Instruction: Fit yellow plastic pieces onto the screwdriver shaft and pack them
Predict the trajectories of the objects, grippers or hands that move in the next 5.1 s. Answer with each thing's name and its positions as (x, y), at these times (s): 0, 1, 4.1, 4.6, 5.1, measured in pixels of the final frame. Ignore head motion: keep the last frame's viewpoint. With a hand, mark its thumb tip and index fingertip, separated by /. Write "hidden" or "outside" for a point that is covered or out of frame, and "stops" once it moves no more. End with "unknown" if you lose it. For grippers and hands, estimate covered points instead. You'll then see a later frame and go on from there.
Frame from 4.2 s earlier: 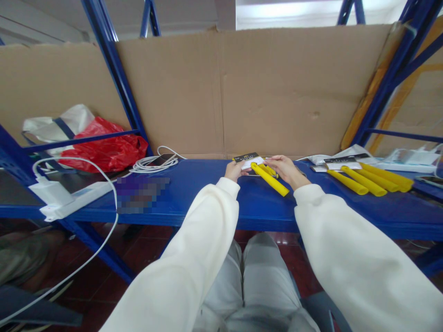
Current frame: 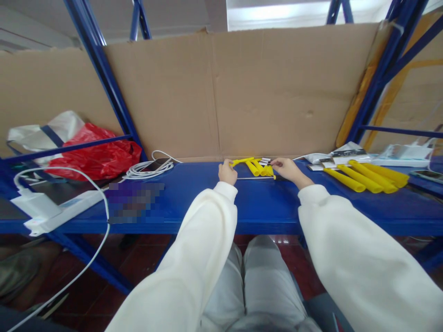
yellow plastic scraper handle: (233, 165) (245, 175) stops
metal scraper blade: (292, 167) (292, 167) (292, 167) (256, 171) (256, 171)
left hand: (229, 169)/(233, 163) (249, 179)/(251, 171) (251, 179)/(250, 174) (251, 179)/(250, 174) (251, 177)/(250, 169)

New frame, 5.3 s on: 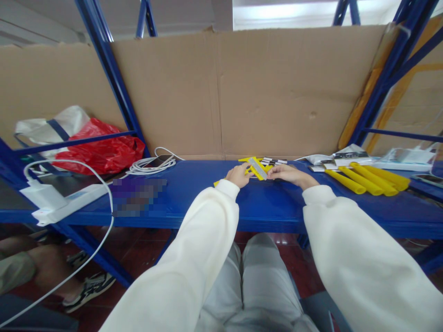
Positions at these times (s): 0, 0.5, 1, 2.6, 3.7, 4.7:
yellow plastic clamp plate: hidden hidden hidden (271, 170) (282, 162) (267, 164)
right hand: (265, 179)/(268, 179) (264, 177)/(266, 177) (260, 174)/(264, 176) (275, 171)/(272, 172) (289, 155)/(286, 154) (263, 159)/(263, 162)

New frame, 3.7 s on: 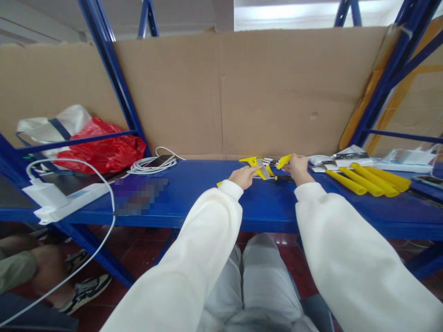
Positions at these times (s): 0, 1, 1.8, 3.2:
yellow plastic clamp plate: (283, 162) (268, 164) (264, 171) (262, 171)
right hand: (290, 156)/(287, 154) (264, 159)/(264, 162) (257, 167)/(263, 167) (255, 166)/(264, 167)

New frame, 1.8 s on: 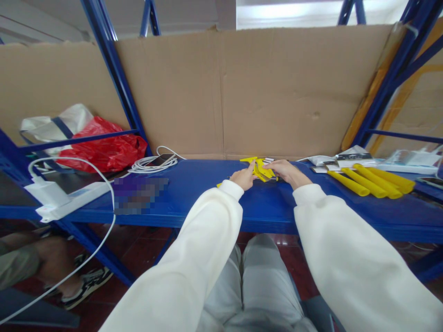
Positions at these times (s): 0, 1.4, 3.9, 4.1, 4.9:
left hand: (254, 177)/(255, 161) (255, 173)/(259, 170) (257, 179)/(262, 176) stops

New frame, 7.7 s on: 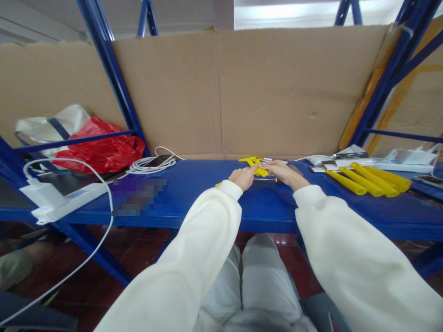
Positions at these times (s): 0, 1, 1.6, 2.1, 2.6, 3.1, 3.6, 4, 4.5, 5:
yellow plastic scraper handle: (248, 175) (250, 178) (249, 176) (249, 176) (250, 177) (252, 173) (235, 154) (233, 169) (241, 180) (244, 181)
yellow plastic clamp plate: (262, 171) (263, 172) (263, 172) (263, 172) (263, 172) (265, 167) (238, 144) (229, 149) (245, 166) (251, 164)
left hand: (251, 175)/(257, 165) (254, 178)/(261, 168) (253, 178)/(260, 168) (253, 178)/(260, 169) (253, 178)/(261, 168) (256, 175)/(263, 161) (240, 152)/(242, 150) (236, 156)/(234, 156) (249, 174)/(250, 170) (255, 174)/(256, 171)
right hand: (252, 165)/(259, 170) (288, 172)/(288, 171) (287, 171)/(285, 172) (288, 171)/(286, 173) (291, 171)/(288, 174) (292, 172)/(288, 176) (291, 170)/(286, 171) (284, 167)/(278, 168) (270, 166)/(268, 161) (256, 171)/(261, 162)

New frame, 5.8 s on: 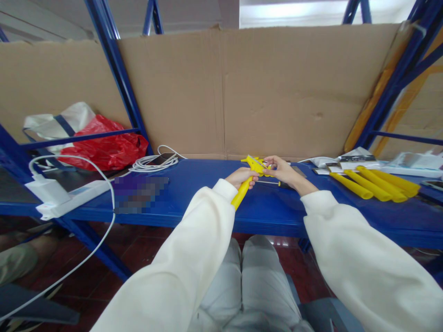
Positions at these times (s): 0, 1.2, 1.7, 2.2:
yellow plastic scraper handle: (246, 183) (236, 179) stops
yellow plastic clamp plate: (255, 165) (236, 166) stops
left hand: (259, 176)/(259, 173) (242, 172)/(243, 169) stops
right hand: (260, 171)/(263, 161) (281, 184)/(286, 183) (277, 181)/(281, 177) (287, 189)/(291, 185)

